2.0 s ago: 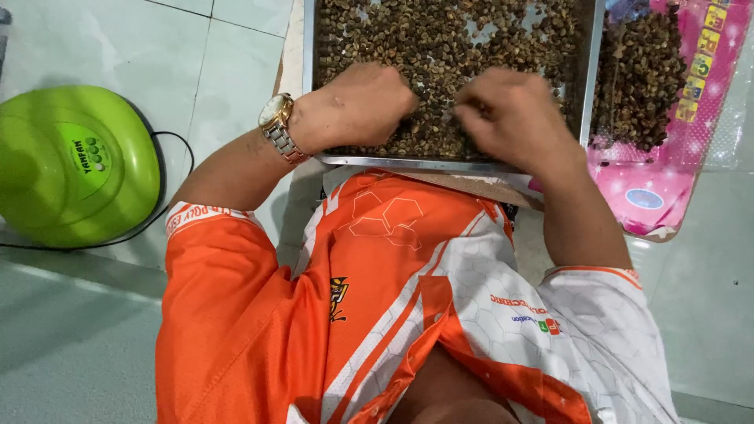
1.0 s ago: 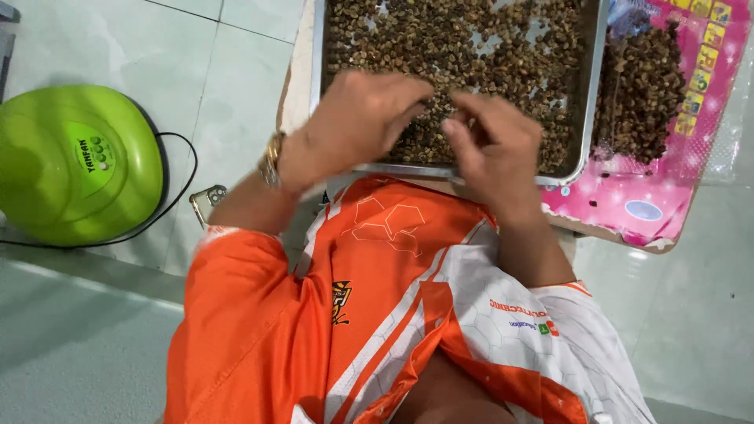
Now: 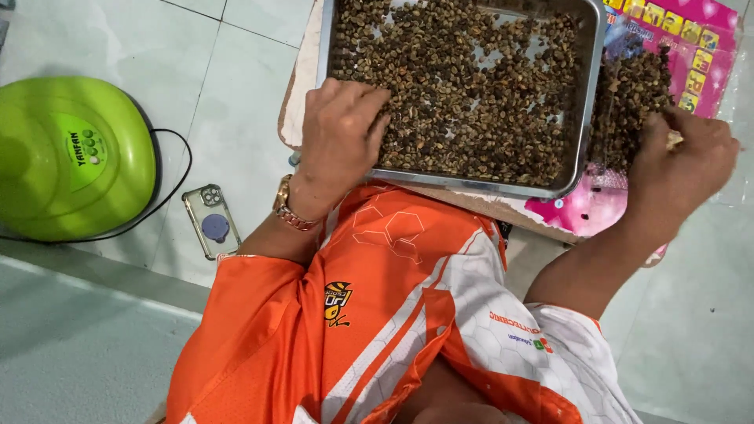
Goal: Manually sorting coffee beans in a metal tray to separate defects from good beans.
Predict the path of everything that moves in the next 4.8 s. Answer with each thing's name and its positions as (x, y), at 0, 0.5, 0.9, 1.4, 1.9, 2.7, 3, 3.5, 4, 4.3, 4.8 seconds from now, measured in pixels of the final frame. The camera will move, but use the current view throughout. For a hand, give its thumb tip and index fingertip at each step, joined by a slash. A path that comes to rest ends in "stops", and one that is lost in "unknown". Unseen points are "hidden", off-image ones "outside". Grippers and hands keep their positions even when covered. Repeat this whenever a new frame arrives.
small bunch of dark coffee beans: hidden hidden hidden (508, 110) (490, 118) hidden hidden hidden hidden hidden hidden
left hand: (384, 113)/(390, 91) (411, 145)/(407, 129) (425, 140)/(420, 134) (418, 147)/(422, 147) (444, 125)/(443, 127) (446, 127)/(451, 109) (440, 132)/(442, 114) (425, 144)/(427, 122) (421, 138)/(424, 132) stops
right hand: (654, 120)/(667, 110) (453, 148)/(463, 109) (457, 135)/(460, 128) (533, 94)/(519, 99) (508, 101)/(496, 96) (698, 98)/(670, 101) (704, 82)/(685, 74) (473, 146)/(486, 110) (457, 139)/(461, 133) (542, 113)/(544, 100) (611, 102)/(624, 77)

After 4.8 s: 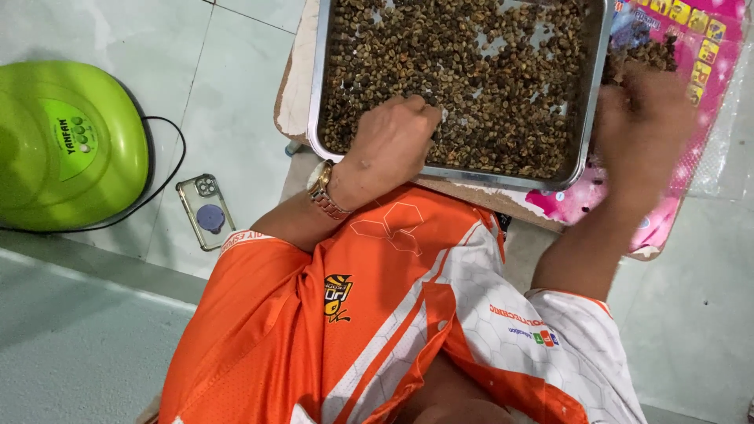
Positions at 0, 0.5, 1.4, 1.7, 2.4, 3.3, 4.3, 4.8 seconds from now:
left hand: (419, 136)/(423, 125) (420, 134)/(428, 126) (400, 125)/(398, 110) (397, 130)/(406, 124) (487, 99)/(500, 86) (420, 114)/(424, 106) (419, 129)/(425, 120) (442, 112)/(451, 102)
right hand: (611, 98)/(625, 73) (454, 138)/(453, 126) (477, 109)/(473, 94) (464, 112)/(466, 100) (479, 101)/(469, 97) (677, 104)/(678, 59) (450, 137)/(455, 129) (449, 117)/(448, 87)

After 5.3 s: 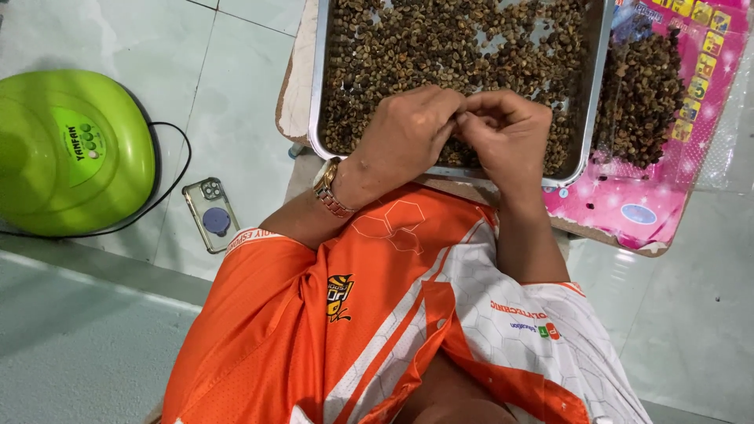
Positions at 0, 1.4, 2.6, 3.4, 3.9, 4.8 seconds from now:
left hand: (452, 116)/(457, 111) (469, 115)/(470, 103) (419, 134)/(424, 118) (424, 116)/(429, 113) (469, 103)/(481, 87) (406, 132)/(404, 107)
right hand: (464, 119)/(463, 105) (528, 109)/(522, 89) (454, 143)/(466, 114) (485, 103)/(492, 98) (477, 103)/(471, 97) (445, 134)/(460, 105)

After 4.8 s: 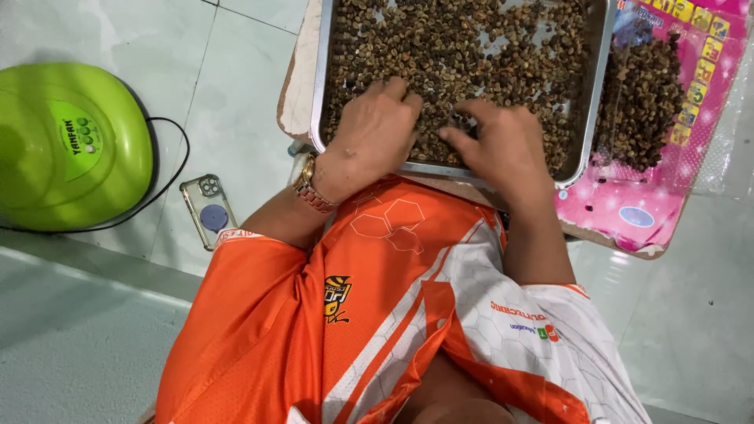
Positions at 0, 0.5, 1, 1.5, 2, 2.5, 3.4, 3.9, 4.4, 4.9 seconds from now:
left hand: (408, 132)/(406, 108) (414, 116)/(418, 119) (404, 98)/(409, 91) (451, 55)/(451, 46) (429, 74)/(444, 89) (458, 26)/(471, 33) (476, 37)/(467, 45) (446, 81)/(454, 71) (462, 69)/(457, 71) (449, 96)/(453, 83)
right hand: (447, 135)/(462, 106) (442, 128)/(449, 121) (505, 83)/(495, 97) (504, 83)/(511, 67) (478, 103)/(487, 92) (533, 48)/(527, 52) (479, 85)/(481, 87) (465, 122)/(466, 103) (468, 129)/(465, 122) (545, 75)/(536, 80)

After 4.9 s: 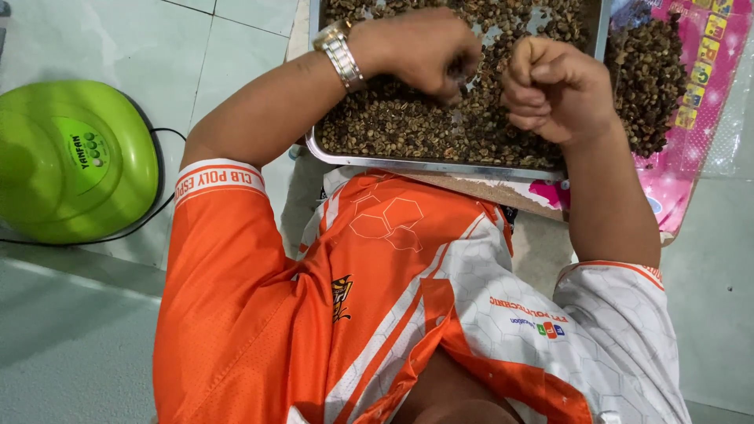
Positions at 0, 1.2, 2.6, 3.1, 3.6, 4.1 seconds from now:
left hand: (448, 98)/(451, 85) (434, 86)/(439, 82) (428, 91)/(431, 86) (427, 85)/(437, 74) (440, 70)/(441, 61) (478, 27)/(453, 56)
right hand: (541, 73)/(532, 78) (463, 123)/(473, 125) (469, 114)/(456, 105) (462, 122)/(445, 103) (460, 132)/(457, 124) (540, 49)/(525, 61)

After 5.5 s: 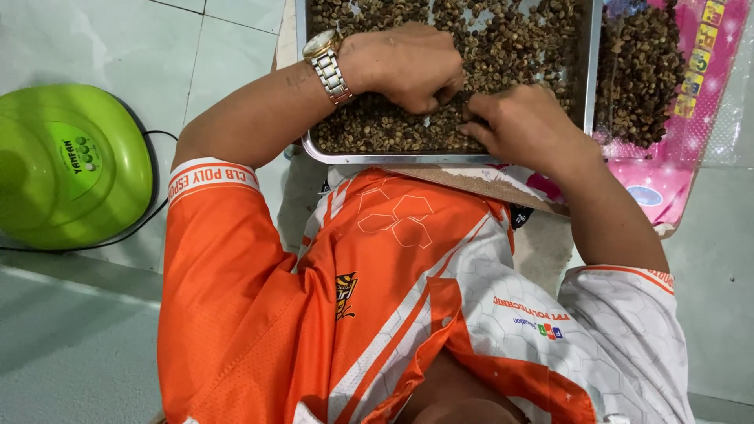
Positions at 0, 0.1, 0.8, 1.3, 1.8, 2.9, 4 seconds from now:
left hand: (428, 96)/(435, 103) (427, 90)/(433, 98) (428, 103)/(432, 111) (452, 69)/(442, 78) (449, 93)/(430, 80) (432, 105)/(441, 92) (354, 97)/(364, 96)
right hand: (472, 127)/(487, 120) (477, 120)/(482, 116) (468, 138)/(468, 116) (494, 103)/(485, 100) (554, 104)/(569, 89) (468, 118)/(467, 112) (548, 52)/(540, 58)

